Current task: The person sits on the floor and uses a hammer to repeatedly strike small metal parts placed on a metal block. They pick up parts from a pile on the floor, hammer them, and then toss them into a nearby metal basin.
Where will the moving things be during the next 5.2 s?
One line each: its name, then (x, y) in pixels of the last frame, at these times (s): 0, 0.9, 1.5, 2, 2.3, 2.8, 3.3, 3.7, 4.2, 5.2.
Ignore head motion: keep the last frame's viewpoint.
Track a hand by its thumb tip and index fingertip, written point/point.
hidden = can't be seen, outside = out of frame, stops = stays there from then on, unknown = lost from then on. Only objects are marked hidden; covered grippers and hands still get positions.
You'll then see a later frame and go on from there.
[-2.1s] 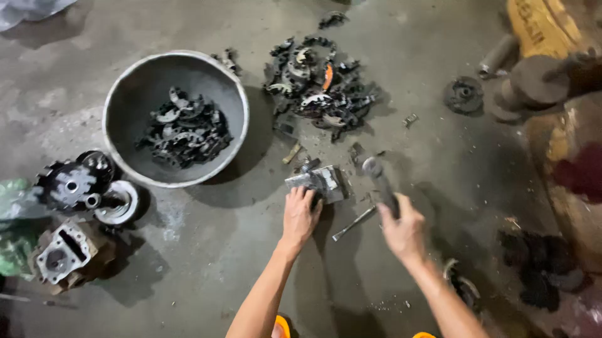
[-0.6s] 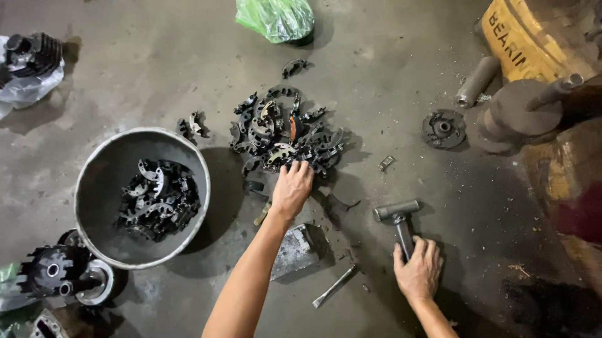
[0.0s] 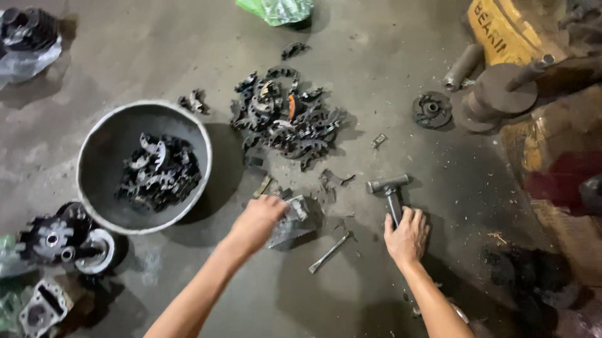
steel hammer: (393, 200) (311, 212) (310, 220) (340, 207) (399, 199) (397, 200) (395, 198) (393, 201) (397, 203) (307, 213)
curved metal clutch shoe: (286, 202) (285, 218) (286, 216) (289, 217) (288, 218) (200, 219) hidden hidden hidden hidden
curved metal clutch shoe: hidden hidden hidden hidden hidden hidden hidden (246, 138) (294, 195) (291, 213)
left hand: (273, 216)/(281, 212) (285, 223)/(275, 221) (288, 222)/(278, 220) (288, 225)/(279, 223) (290, 226)/(281, 225) (209, 222)/(204, 221) (255, 157)/(247, 148) (254, 141)/(240, 132) (291, 205)/(294, 198) (294, 221)/(286, 218)
right hand: (389, 217)/(403, 210) (303, 233)/(309, 225) (304, 235)/(315, 241) (332, 222)/(339, 217) (400, 221)/(411, 205) (397, 222)/(409, 213) (393, 218)/(406, 210) (390, 220)/(404, 212) (394, 222)/(406, 210) (312, 234)/(320, 230)

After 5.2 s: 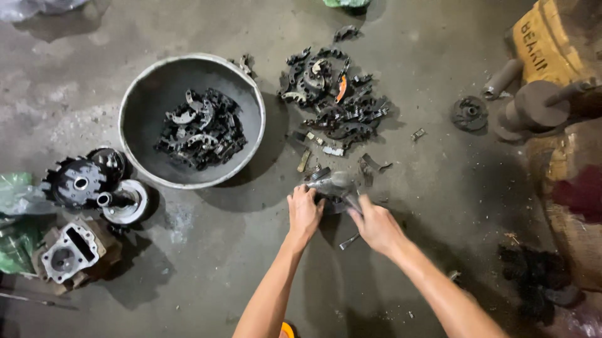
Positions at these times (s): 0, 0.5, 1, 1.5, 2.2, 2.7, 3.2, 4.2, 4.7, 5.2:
steel hammer: (348, 193) (352, 186) (368, 180) (374, 178) (426, 193) (425, 193) (423, 190) (431, 190) (383, 188) (365, 182)
curved metal clutch shoe: (323, 194) (323, 193) (324, 195) (321, 196) (319, 201) (227, 174) hidden hidden hidden hidden
curved metal clutch shoe: hidden hidden hidden hidden hidden hidden (313, 122) (330, 205) (327, 195) (326, 193)
left hand: (325, 202)/(317, 199) (325, 201)/(319, 198) (325, 201)/(317, 199) (324, 201)/(314, 200) (319, 208)/(310, 202) (244, 169)/(235, 167) (313, 139)/(311, 124) (326, 216)/(322, 204) (324, 202)/(314, 198) (326, 201)/(315, 199)
right hand: (352, 213)/(359, 211) (351, 205)/(360, 207) (360, 198)/(370, 201) (368, 194)/(374, 198) (425, 217)/(432, 204) (422, 210)/(433, 206) (420, 205)/(433, 203) (428, 211)/(440, 202) (384, 215)/(385, 198) (352, 200)/(362, 202)

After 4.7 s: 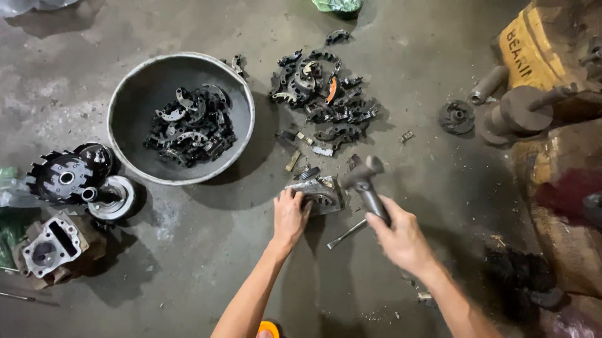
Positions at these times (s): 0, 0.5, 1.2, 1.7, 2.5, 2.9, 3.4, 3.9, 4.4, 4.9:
steel hammer: (370, 192) (351, 187) (378, 194) (420, 198) (421, 199) (421, 197) (422, 195) (424, 199) (374, 196) (342, 183)
curved metal clutch shoe: hidden hidden hidden hidden hidden (312, 113) (307, 146) (307, 173) (318, 196) (319, 196)
left hand: (313, 206)/(303, 202) (315, 205)/(305, 203) (315, 207)/(306, 203) (316, 214)/(307, 210) (261, 149)/(255, 125) (315, 125)/(312, 120) (311, 156)/(308, 150) (306, 187)/(307, 178) (317, 201)/(309, 196) (317, 201)/(309, 199)
right hand: (369, 218)/(371, 202) (339, 203)/(349, 206) (363, 200)/(373, 191) (420, 221)/(430, 207) (416, 219)/(428, 212) (416, 220)/(431, 209) (416, 218)/(429, 210) (424, 219)/(432, 211) (374, 219)/(377, 212) (346, 208)/(354, 203)

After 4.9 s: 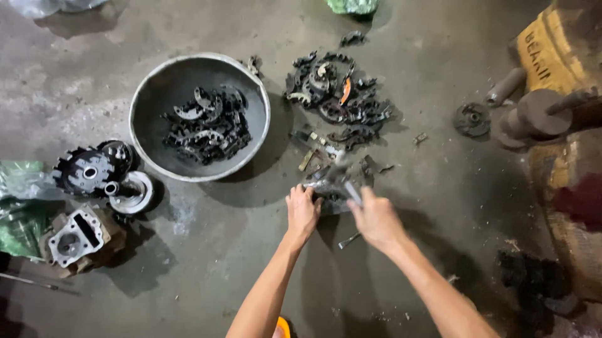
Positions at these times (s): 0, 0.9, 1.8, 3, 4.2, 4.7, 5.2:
steel hammer: (347, 184) (363, 186) (409, 183) (453, 208) (428, 206) stops
left hand: (322, 201)/(314, 200) (323, 203)/(314, 200) (321, 206)/(311, 203) (321, 111)/(310, 95) (327, 155)/(321, 148) (328, 151)/(326, 147) (333, 144)/(332, 142)
right hand: (350, 209)/(358, 204) (358, 207)/(363, 198) (403, 205)/(413, 184) unknown

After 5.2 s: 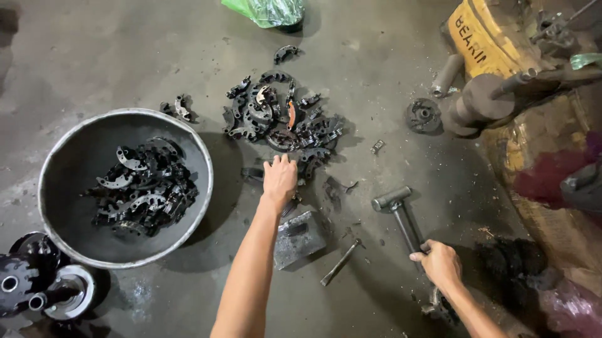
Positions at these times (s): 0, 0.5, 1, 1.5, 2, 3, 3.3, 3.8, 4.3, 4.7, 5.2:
steel hammer: (403, 221) (402, 225) (395, 219) (368, 250) (328, 258) (328, 251) (369, 246) (414, 197) (394, 181) (396, 197) (401, 204)
curved metal clutch shoe: (303, 159) (289, 248) (292, 238) (295, 236) (292, 237) (293, 240) (294, 243) (278, 244) (138, 163) hidden hidden
small bunch of clutch shoes: (178, 109) (178, 109) (178, 109) (178, 109) (178, 109) (178, 109) (178, 109) (178, 109) (178, 109) (211, 124) (242, 114)
left hand: (291, 170)/(290, 168) (273, 240)/(278, 248) (285, 237)/(280, 236) (292, 243)/(282, 231) (291, 239)/(283, 237) (294, 241)/(284, 241) (293, 243)/(284, 236) (278, 250)/(269, 241) (158, 169)/(138, 152) (207, 119)/(177, 106) (233, 125)/(229, 115)
right hand: (416, 257)/(424, 251) (412, 258)/(420, 250) (407, 241)/(418, 235) (376, 289)/(357, 260) (340, 271)/(341, 252) (341, 275)/(346, 261) (368, 266)/(375, 249) (426, 220)/(421, 193) (412, 201)/(403, 181) (429, 223)/(411, 204) (430, 233)/(413, 210)

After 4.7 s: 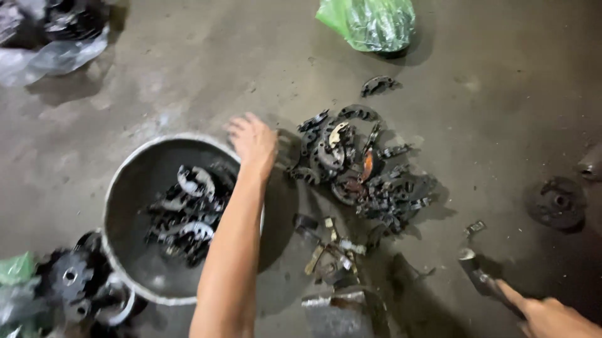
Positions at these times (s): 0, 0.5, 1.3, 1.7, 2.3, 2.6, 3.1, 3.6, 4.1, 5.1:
steel hammer: (485, 280) (489, 292) (483, 272) (493, 282) outside outside outside outside outside outside
small bunch of clutch shoes: (275, 141) (311, 137) hidden hidden hidden hidden hidden hidden hidden hidden
curved metal clutch shoe: hidden hidden (323, 239) (345, 266) (361, 299) (355, 297) (355, 295) (350, 298) (348, 298) (355, 308)
left hand: (271, 135)/(243, 117) (297, 150)/(296, 135) (326, 252)/(331, 234) (335, 279)/(345, 273) (353, 308)/(346, 289) (351, 306)/(343, 295) (355, 302)/(342, 295) (352, 304)/(338, 299) (349, 304)/(335, 298) (347, 325)/(351, 319)
right hand: (525, 325)/(502, 286) outside/(502, 295) (515, 317)/(500, 279) (502, 336)/(509, 292) outside outside outside outside outside outside

